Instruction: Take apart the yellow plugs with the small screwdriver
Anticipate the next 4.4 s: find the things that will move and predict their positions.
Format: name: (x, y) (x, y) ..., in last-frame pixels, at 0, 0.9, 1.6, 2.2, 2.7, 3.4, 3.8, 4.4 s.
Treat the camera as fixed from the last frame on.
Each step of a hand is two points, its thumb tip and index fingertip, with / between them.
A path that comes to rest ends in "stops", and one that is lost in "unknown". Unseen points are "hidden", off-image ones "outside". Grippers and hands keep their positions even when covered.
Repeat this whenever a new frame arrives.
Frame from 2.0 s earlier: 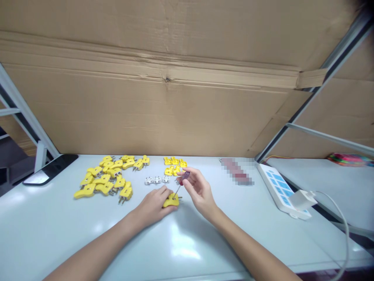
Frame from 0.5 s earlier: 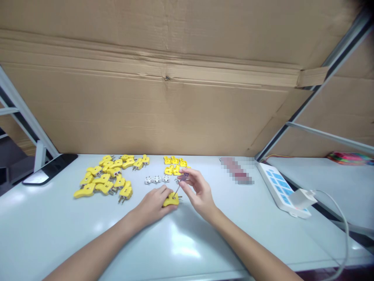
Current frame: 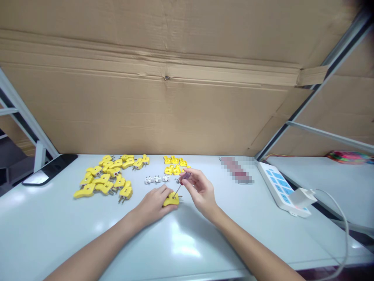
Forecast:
small screwdriver with red and blue handle: (182, 182) (182, 183) (182, 182) (188, 179) (187, 180) (185, 178) (185, 180) (188, 173)
yellow plug with metal prongs: (172, 201) (172, 201) (172, 200) (162, 187) (159, 186) (156, 182) stops
left hand: (176, 205)/(173, 198) (176, 205)/(173, 198) (176, 205)/(173, 199) (164, 190)/(164, 181) (160, 186)/(161, 178) (156, 180)/(157, 174) (156, 180)/(157, 174) (159, 184)/(158, 176)
right hand: (185, 180)/(183, 171) (184, 180)/(184, 172) (183, 181)/(181, 174) (188, 171)/(188, 175) (188, 173)/(188, 174) (187, 170)/(188, 177) (185, 173)/(188, 176) (195, 165)/(197, 170)

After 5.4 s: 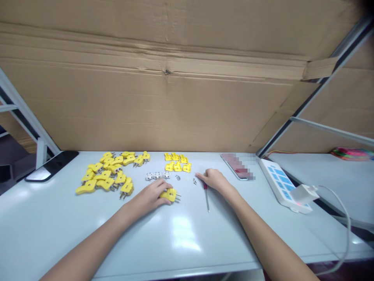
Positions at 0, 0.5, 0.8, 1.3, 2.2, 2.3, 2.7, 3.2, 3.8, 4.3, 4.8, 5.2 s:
yellow plug with metal prongs: (169, 195) (170, 195) (173, 195) (176, 183) (172, 193) (172, 193) (172, 192) (173, 190) (173, 189) (173, 188) (175, 189) (174, 194)
left hand: (170, 199)/(173, 191) (167, 196)/(173, 191) (168, 193)/(175, 190) (173, 191)/(173, 181) (169, 206)/(170, 198) (170, 205)/(170, 198) (170, 203)/(170, 197) (171, 201)/(171, 193) (172, 199)/(170, 192) (171, 198)/(171, 190) (171, 193)/(168, 186) (168, 180)/(167, 186)
right hand: (197, 174)/(206, 183) (195, 166)/(197, 172) (176, 184)/(172, 193) (173, 193)/(173, 182) (172, 205)/(174, 195) (172, 205)/(173, 194) (172, 203)/(173, 193) (172, 201)/(175, 190) (172, 199)/(175, 190) (173, 198)/(176, 188) (174, 197)/(175, 186) (175, 202)/(176, 193)

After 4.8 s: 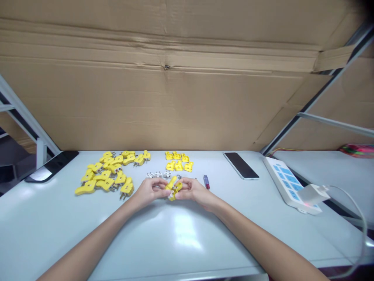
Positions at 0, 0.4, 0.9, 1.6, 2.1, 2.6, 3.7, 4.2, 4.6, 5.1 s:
yellow plug cover half: (171, 183) (167, 179) (170, 178) (175, 182) (177, 183) (177, 184) (163, 174) (164, 175) (164, 175) (168, 180)
left hand: (172, 194)/(169, 187) (169, 181)/(168, 187) (171, 185)/(166, 180) (173, 188)/(169, 184) (175, 188)/(174, 187) (175, 191)/(178, 186) (165, 175)/(162, 175) (166, 176)/(162, 175) (166, 178)/(162, 172) (170, 185)/(165, 177)
right hand: (175, 198)/(177, 187) (176, 202)/(177, 193) (178, 185)/(176, 187) (174, 186)/(182, 180) (173, 188)/(176, 182) (173, 188)/(173, 185) (170, 208)/(165, 215) (179, 190)/(177, 192) (189, 179)/(187, 180) (186, 178)/(186, 177)

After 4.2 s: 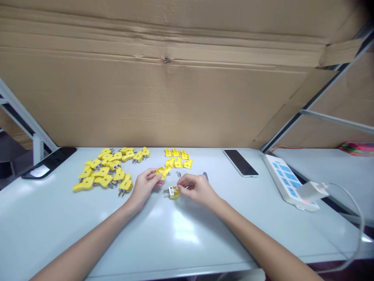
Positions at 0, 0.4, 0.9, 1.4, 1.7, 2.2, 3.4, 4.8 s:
small screwdriver with red and blue handle: (206, 180) (206, 180) (206, 180) (206, 180) (206, 180) (206, 180) (193, 170) (183, 178)
yellow plug cover half: (164, 172) (164, 173) (167, 178) (171, 176) (174, 173) (198, 165) hidden (198, 163)
left hand: (165, 174)/(161, 172) (165, 175)/(161, 169) (169, 182)/(164, 174) (170, 181)/(168, 174) (170, 180)/(169, 173) (172, 196)/(176, 186) (175, 197)/(174, 190) (180, 203)/(179, 195)
right hand: (178, 187)/(176, 189) (189, 176)/(187, 177) (186, 175)/(186, 174) (174, 184)/(171, 183) (178, 180)/(175, 178) (199, 170)/(198, 167) (196, 163)/(202, 157) (183, 179)/(184, 167)

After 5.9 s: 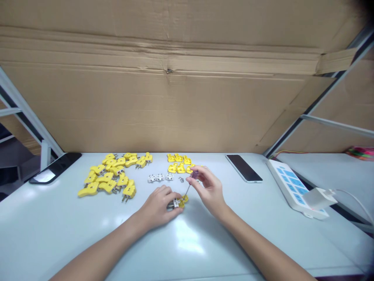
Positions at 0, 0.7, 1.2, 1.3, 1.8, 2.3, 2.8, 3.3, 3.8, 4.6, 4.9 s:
right hand: (189, 178)/(189, 170) (189, 177)/(187, 168) (189, 177)/(189, 170) (189, 177)/(188, 167) (191, 177)/(186, 165) (193, 174)/(189, 165) (193, 175)/(190, 165) (191, 175)/(191, 168) (190, 175)/(190, 168) (191, 176)/(191, 168) (194, 174)/(192, 163)

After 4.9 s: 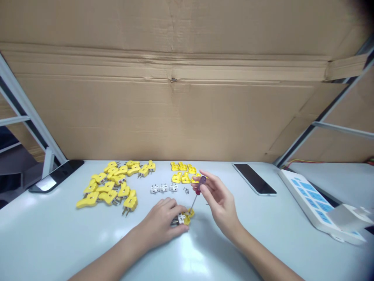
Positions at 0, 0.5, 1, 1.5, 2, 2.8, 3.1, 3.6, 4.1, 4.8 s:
small screwdriver with red and blue handle: (198, 191) (199, 191) (195, 194) (192, 197) (193, 194) stops
right hand: (200, 186)/(198, 173) (198, 186)/(200, 174) (195, 189)/(197, 177) (191, 196)/(190, 185) (195, 192)/(191, 181) (194, 192)/(192, 182) (197, 191)/(193, 180) (199, 191)/(193, 178) (197, 191)/(195, 178) (195, 192)/(193, 177)

